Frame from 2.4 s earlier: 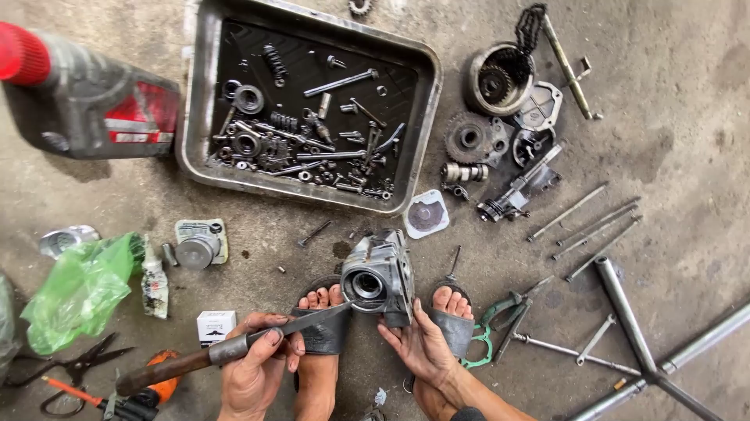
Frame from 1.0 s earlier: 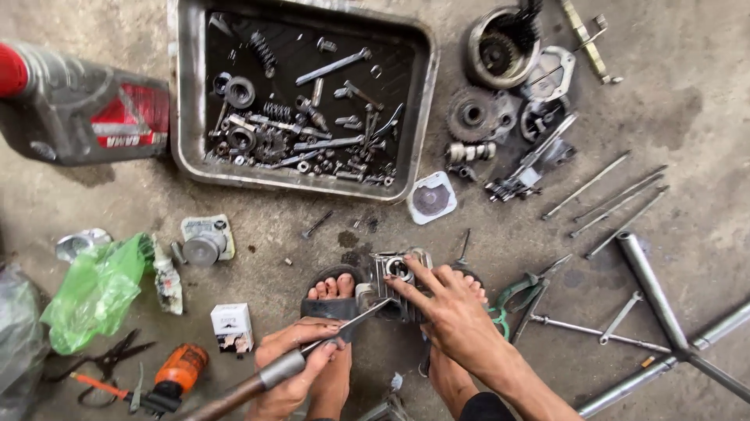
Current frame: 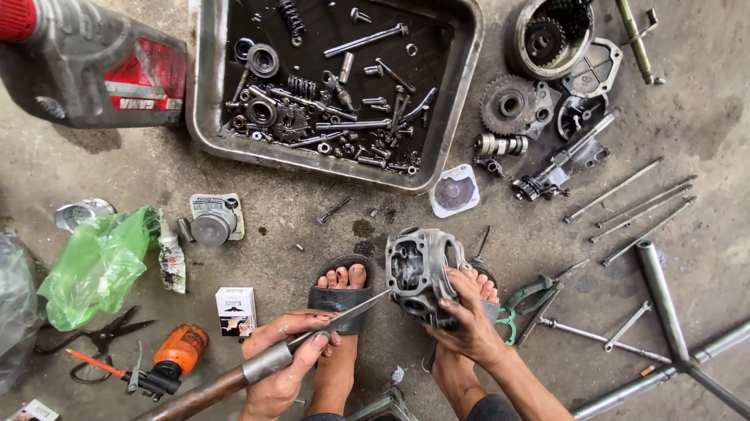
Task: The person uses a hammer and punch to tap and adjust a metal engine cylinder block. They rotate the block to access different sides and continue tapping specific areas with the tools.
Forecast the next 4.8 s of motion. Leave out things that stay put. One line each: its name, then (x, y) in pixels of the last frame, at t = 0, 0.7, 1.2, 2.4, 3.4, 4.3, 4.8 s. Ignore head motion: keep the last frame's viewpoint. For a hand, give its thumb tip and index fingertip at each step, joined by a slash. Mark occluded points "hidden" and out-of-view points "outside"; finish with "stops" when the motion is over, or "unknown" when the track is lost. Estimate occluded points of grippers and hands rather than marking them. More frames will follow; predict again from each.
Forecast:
metal engine cylinder head: (422, 275) (416, 261) (410, 268) (421, 267) (422, 266) (412, 236) (393, 249)
long pointed punch tool with wooden handle: (267, 363) (274, 355) (288, 343) (318, 353) (389, 327) (365, 308) (370, 317)
left hand: (325, 337)/(328, 325) (326, 331)/(330, 320) (334, 313)/(336, 303) (365, 325)/(368, 312) (420, 305)/(426, 292) (399, 281)/(403, 268) (391, 286)/(395, 272)
right hand: (427, 326)/(442, 302) (412, 314)/(389, 300) (444, 313)/(465, 279) (402, 310)/(442, 247) (406, 308)/(450, 242) (411, 287)/(432, 201) (380, 295)/(411, 220)

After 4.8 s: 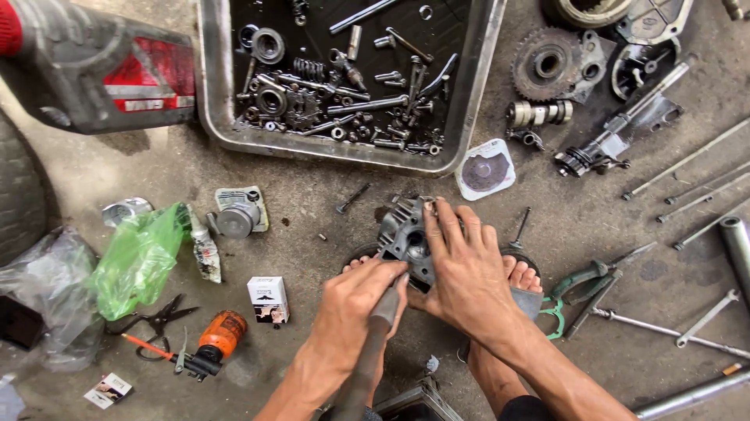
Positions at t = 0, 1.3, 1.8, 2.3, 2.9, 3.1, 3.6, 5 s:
metal engine cylinder head: (410, 241) (431, 258) (428, 259) (427, 258) (428, 259) (429, 263) (440, 287) (422, 278)
long pointed punch tool with wooden handle: (381, 316) (375, 310) (370, 307) (376, 312) (376, 310) (389, 323) (400, 361) (379, 358)
left hand: (403, 282)/(408, 267) (417, 278)/(422, 282) (411, 277)/(415, 281) (415, 280)/(418, 283) (424, 288)/(428, 289) (417, 291)/(418, 289) (426, 326)/(427, 322) (417, 327)/(421, 323)
right hand: (398, 289)/(429, 209) (425, 299)/(454, 229) (422, 302)/(453, 229) (418, 301)/(454, 232) (415, 305)/(459, 235) (414, 300)/(464, 237) (458, 305)/(483, 262) (446, 315)/(455, 309)

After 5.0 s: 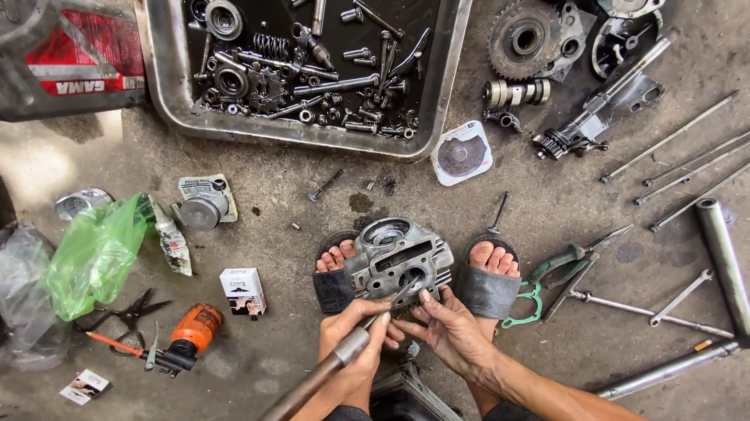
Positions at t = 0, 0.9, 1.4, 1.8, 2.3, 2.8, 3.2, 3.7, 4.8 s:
metal engine cylinder head: (398, 262) (400, 262) (399, 259) (399, 260) (401, 259) (401, 256) (403, 256) (400, 265) (413, 250)
long pointed punch tool with wooden handle: (350, 347) (353, 365) (381, 354) (385, 349) (376, 349) (371, 327) (366, 315) (141, 332) (244, 355)
left hand: (390, 314)/(394, 310) (386, 332)/(389, 325) (404, 318)/(405, 316) (409, 318)/(410, 312) (396, 327)/(406, 318) (392, 315)/(411, 298) (381, 308)/(408, 312) (211, 290)/(212, 276) (305, 325)/(306, 308)
right hand: (423, 299)/(433, 293) (423, 292)/(423, 278) (414, 291)/(424, 279) (412, 294)/(423, 278) (415, 293)/(426, 274) (414, 292)/(430, 276) (415, 291)/(432, 279) (447, 268)/(442, 247) (441, 291)/(439, 280)

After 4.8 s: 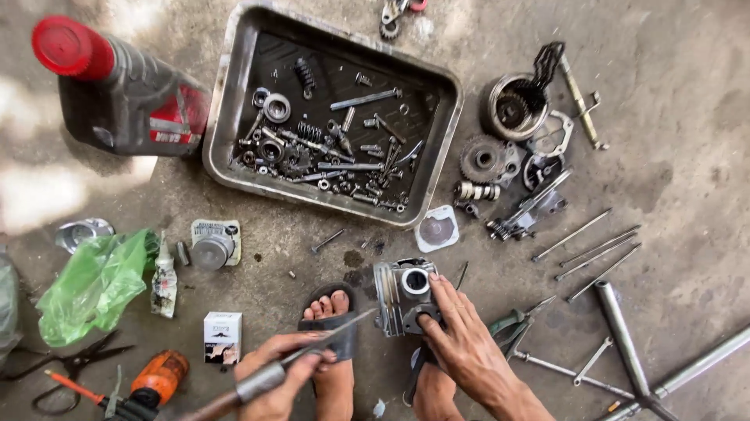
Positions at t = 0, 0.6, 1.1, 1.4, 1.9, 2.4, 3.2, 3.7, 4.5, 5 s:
metal engine cylinder head: (407, 297) (381, 282) (394, 279) (412, 286) (429, 294) (434, 299) (434, 305) (430, 303) (424, 287) (420, 283)
long pointed punch tool with wooden handle: (261, 381) (260, 393) (299, 368) (323, 363) (356, 357) (367, 360) (372, 362) (373, 358) (379, 367) (381, 363)
left hand: (318, 355)/(319, 341) (305, 355)/(306, 339) (342, 340)/(342, 323) (369, 335)/(372, 323) (399, 337)/(399, 326) (403, 346)/(403, 333) (406, 351)/(408, 337) (405, 350)/(406, 335) (408, 351)/(404, 334) (402, 335)/(411, 332)
right hand: (427, 332)/(427, 321) (366, 319)/(399, 265) (395, 314)/(420, 244) (419, 325)/(442, 254) (436, 339)/(454, 300) (442, 350)/(446, 325) (440, 351)/(449, 319) (434, 352)/(468, 304) (423, 329)/(450, 280) (421, 321)/(447, 271)

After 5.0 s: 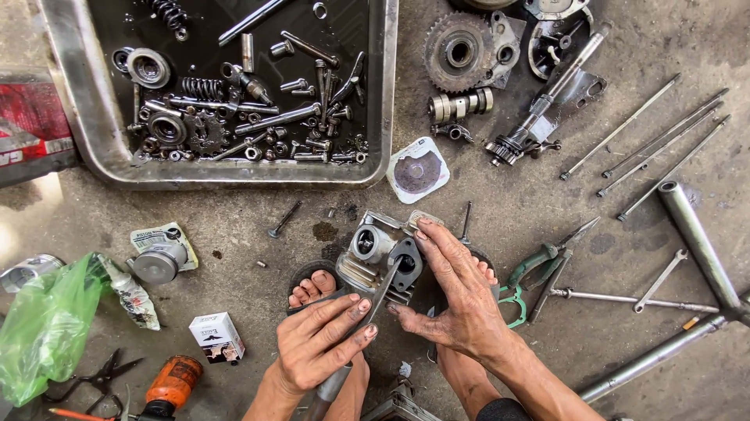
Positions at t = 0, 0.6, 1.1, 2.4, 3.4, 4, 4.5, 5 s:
metal engine cylinder head: (384, 257) (383, 256) (387, 258) (359, 281) (353, 287) stops
long pointed punch tool with wooden handle: (334, 379) (323, 370) (313, 365) outside outside outside outside outside
left hand: (363, 334)/(373, 329) (365, 332)/(359, 319) (346, 340)/(355, 308) (314, 388)/(325, 364) (282, 399)/(299, 380) (284, 402)/(293, 383) (279, 397)/(286, 376) (288, 382)/(298, 370)
right hand: (396, 302)/(416, 235) (396, 304)/(420, 234) (396, 305)/(423, 235) (372, 345)/(336, 304) (368, 345)/(333, 300) (373, 344)/(326, 303) (371, 342)/(328, 297) (368, 344)/(331, 303)

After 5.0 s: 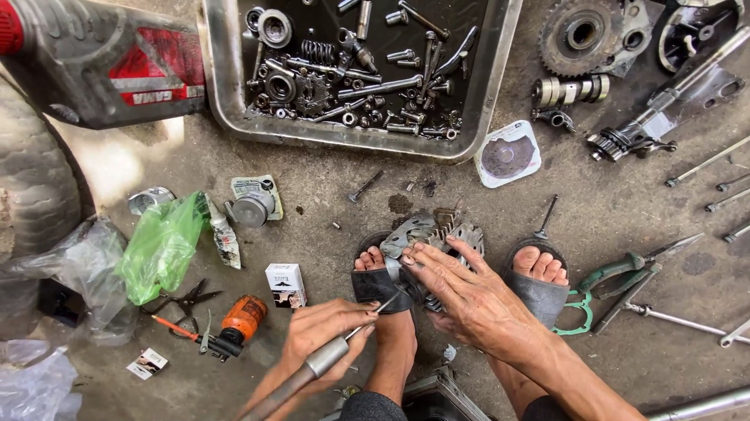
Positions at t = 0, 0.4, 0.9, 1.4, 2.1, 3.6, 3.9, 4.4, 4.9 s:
metal engine cylinder head: (430, 257) (425, 263) (423, 263) (421, 262) (427, 251) (415, 251) (414, 252) (437, 255) (457, 241)
long pointed punch tool with wooden handle: (326, 357) (331, 369) (325, 378) (321, 382) (344, 342) (278, 340) (282, 347) (301, 380) (355, 342)
left hand: (368, 327)/(377, 318) (374, 336)/(374, 335) (368, 346)/(370, 340) (365, 348)/(365, 341) (377, 317)/(389, 302) (317, 304)/(319, 301) (320, 314)/(319, 305) (347, 339)/(350, 331) (398, 313)/(407, 293)
right hand: (434, 313)/(410, 266) (427, 313)/(409, 266) (425, 313)/(408, 267) (431, 314)/(406, 268) (419, 294)/(427, 223) (371, 271)/(363, 217) (392, 304)/(379, 258) (428, 305)/(439, 236) (455, 301)/(453, 219)

